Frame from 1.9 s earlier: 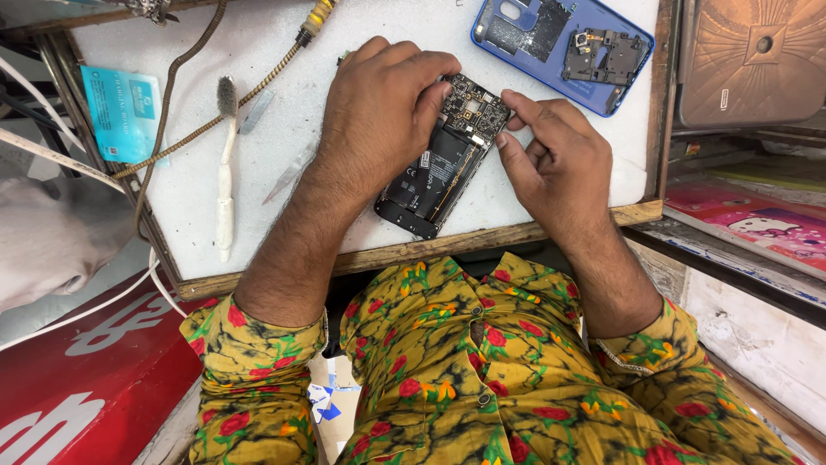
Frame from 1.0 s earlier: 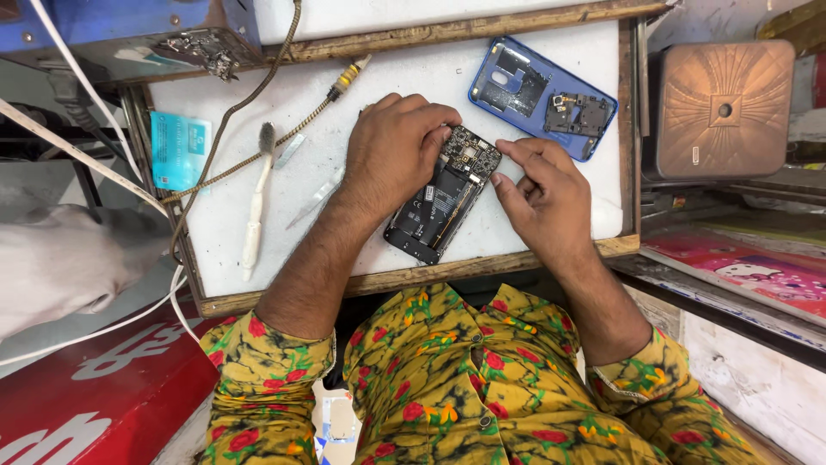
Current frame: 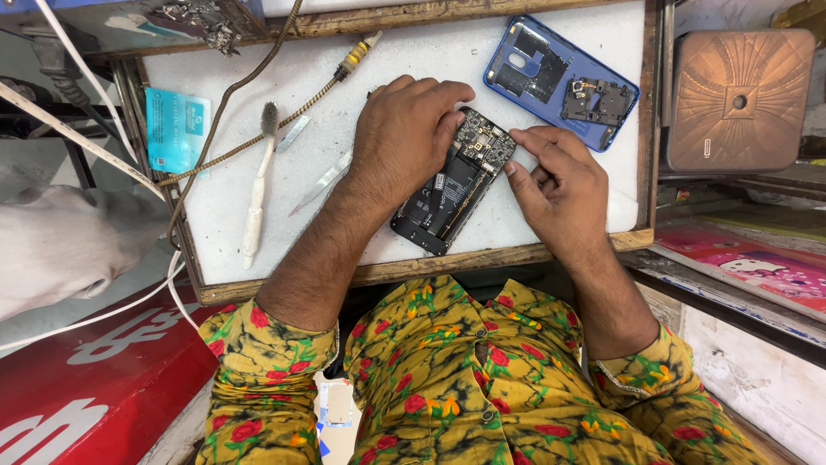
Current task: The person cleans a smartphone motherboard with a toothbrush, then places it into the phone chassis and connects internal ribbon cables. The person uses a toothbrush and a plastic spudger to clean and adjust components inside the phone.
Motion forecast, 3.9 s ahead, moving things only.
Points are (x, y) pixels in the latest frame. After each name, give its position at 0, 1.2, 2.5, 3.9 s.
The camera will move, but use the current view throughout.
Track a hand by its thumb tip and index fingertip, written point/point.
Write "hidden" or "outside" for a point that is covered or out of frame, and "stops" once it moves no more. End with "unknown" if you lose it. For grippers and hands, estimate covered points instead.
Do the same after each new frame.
opened black smartphone chassis: (454, 182) (454, 186) (460, 178) (427, 186)
left hand: (461, 118)/(467, 99) (458, 132)/(466, 115) (451, 144)/(450, 93) (457, 232)/(449, 167)
right hand: (510, 167)/(513, 132) (509, 161)/(513, 131) (519, 164)/(500, 146) (472, 186)/(466, 160)

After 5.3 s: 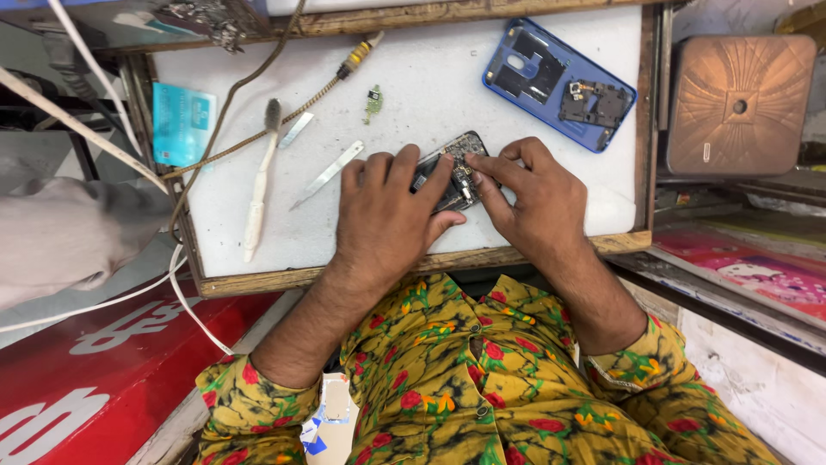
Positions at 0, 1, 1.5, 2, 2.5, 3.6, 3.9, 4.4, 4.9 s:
left hand: (461, 223)/(448, 158) (465, 220)/(440, 162) (451, 212)/(443, 157) (457, 239)/(462, 191) (459, 247)/(458, 193) (456, 245)/(459, 193) (457, 245)/(460, 193) (457, 249)/(454, 196) (454, 239)/(455, 189)

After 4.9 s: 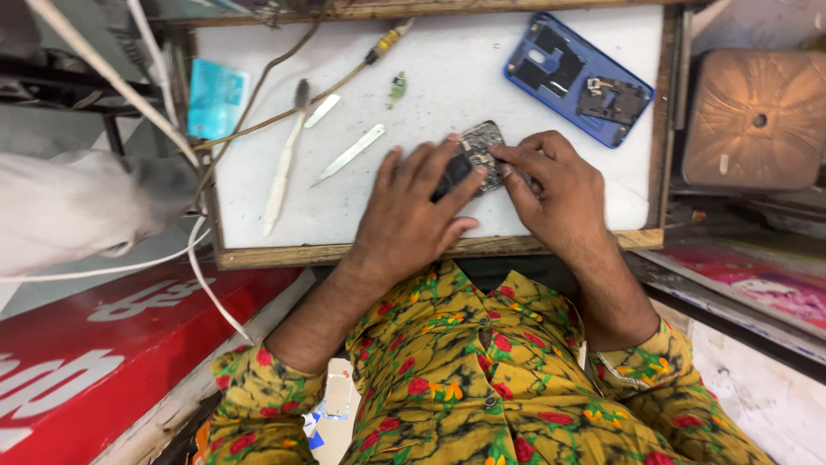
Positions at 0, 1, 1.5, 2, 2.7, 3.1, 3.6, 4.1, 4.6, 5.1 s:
left hand: (474, 224)/(478, 173) (480, 234)/(489, 192) (481, 232)/(491, 193) (483, 231)/(493, 188) (490, 231)/(496, 182) (491, 232)/(497, 184) (491, 223)/(496, 180) (490, 189)/(477, 147) stops
right hand: (504, 172)/(497, 147) (509, 186)/(508, 172) (527, 174)/(513, 162) (508, 177)/(508, 161) (507, 178)/(508, 164) (506, 181)/(507, 166) (510, 180)/(512, 168) stops

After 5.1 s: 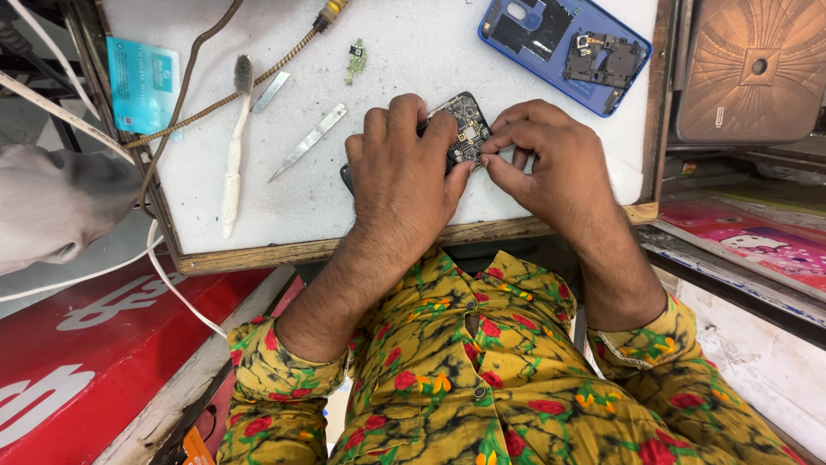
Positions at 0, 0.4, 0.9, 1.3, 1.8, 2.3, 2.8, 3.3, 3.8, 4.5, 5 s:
opened black smartphone chassis: (432, 145) (431, 149) (421, 147) (421, 148) (425, 147) (427, 149) (417, 142) (413, 156) (413, 156) (425, 149) (424, 152)
white toothbrush: (235, 145) (235, 145) (235, 145) (235, 145) (235, 145) (235, 145) (235, 145) (235, 145) (209, 132) (202, 138) (202, 138)
metal tweezers: (308, 141) (308, 141) (308, 141) (308, 141) (308, 141) (308, 141) (308, 141) (308, 141) (289, 115) (296, 120) (296, 120)
left hand: (465, 171)/(451, 130) (462, 193)/(473, 150) (468, 203)/(480, 159) (471, 197)/(482, 158) (445, 192)/(446, 150) (456, 200)/(457, 146) (458, 196)/(447, 143) (334, 155)/(305, 114) (282, 152)/(266, 140) (460, 186)/(438, 125) (460, 187)/(435, 130)
right hand: (487, 158)/(490, 144) (492, 159)/(493, 145) (500, 155)/(496, 140) (499, 154)/(496, 139) (494, 159)/(494, 142) (491, 157)/(493, 142) (547, 132)/(546, 126) (527, 151)/(523, 144) (518, 153)/(515, 142) (483, 192)/(476, 139) (485, 182)/(481, 138)

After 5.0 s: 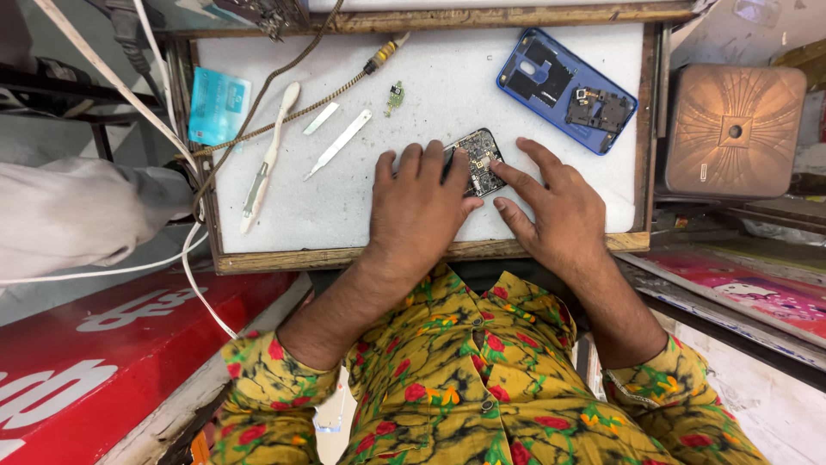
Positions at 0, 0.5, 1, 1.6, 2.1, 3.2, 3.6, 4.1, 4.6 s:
opened black smartphone chassis: (445, 174) (442, 183) (442, 179) (446, 172) (451, 133) (484, 180) (500, 182) (495, 181) (492, 181)
small green circuit board: (394, 97) (394, 97) (410, 90) stops
left hand: (476, 207)/(458, 155) (320, 133)/(308, 107) (414, 110)/(398, 86) (458, 205)/(442, 142) (470, 173)/(435, 106) (429, 177)/(429, 148) (430, 181)/(433, 165) (425, 184)/(426, 153) (415, 180)/(418, 161)
right hand: (499, 205)/(497, 165) (492, 210)/(494, 164) (497, 206)/(501, 162) (507, 198)/(509, 167) (511, 204)/(516, 168) (515, 236)/(504, 185) (565, 181)/(566, 141) (588, 106)/(596, 91) (568, 129)/(583, 115)

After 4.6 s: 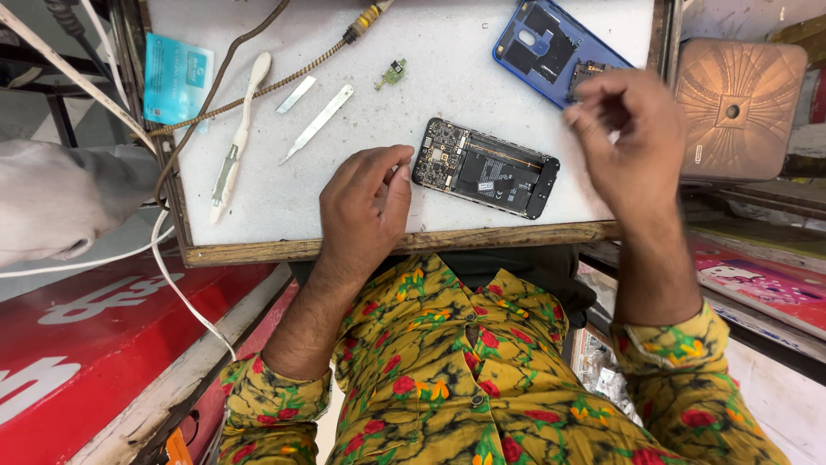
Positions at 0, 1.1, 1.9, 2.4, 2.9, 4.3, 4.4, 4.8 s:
small green circuit board: (391, 74) (391, 74) (391, 74) (391, 74) (391, 74) (391, 74) (391, 74) (372, 77)
left hand: (403, 169)/(405, 148) (415, 169)/(409, 151) (424, 181)/(439, 147) (424, 180)/(442, 141) (422, 182)/(444, 143) (403, 149)/(412, 116) (391, 124)/(383, 87) (372, 91)/(359, 86)
right hand: (566, 112)/(582, 97) (512, 176)/(485, 150) (510, 178)/(482, 146) (512, 178)/(484, 148) (513, 179)/(485, 149) (508, 177)/(484, 154) (511, 174)/(487, 154) (521, 162)/(500, 149)

